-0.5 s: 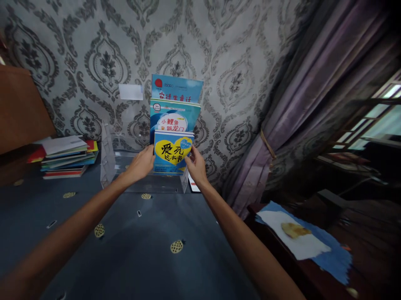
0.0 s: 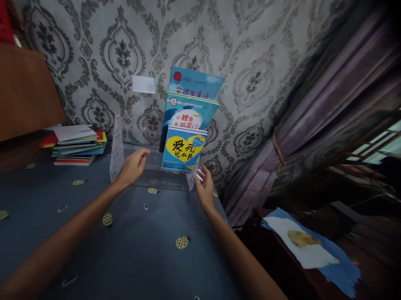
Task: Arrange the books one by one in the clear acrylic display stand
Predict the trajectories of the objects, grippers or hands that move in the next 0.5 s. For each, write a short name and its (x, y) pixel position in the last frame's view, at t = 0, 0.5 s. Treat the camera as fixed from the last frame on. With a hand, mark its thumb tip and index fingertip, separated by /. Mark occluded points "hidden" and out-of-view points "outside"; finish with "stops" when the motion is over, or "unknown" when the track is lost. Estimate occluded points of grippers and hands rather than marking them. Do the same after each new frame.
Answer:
left hand: (145, 157)/(151, 154) (158, 156)/(164, 148)

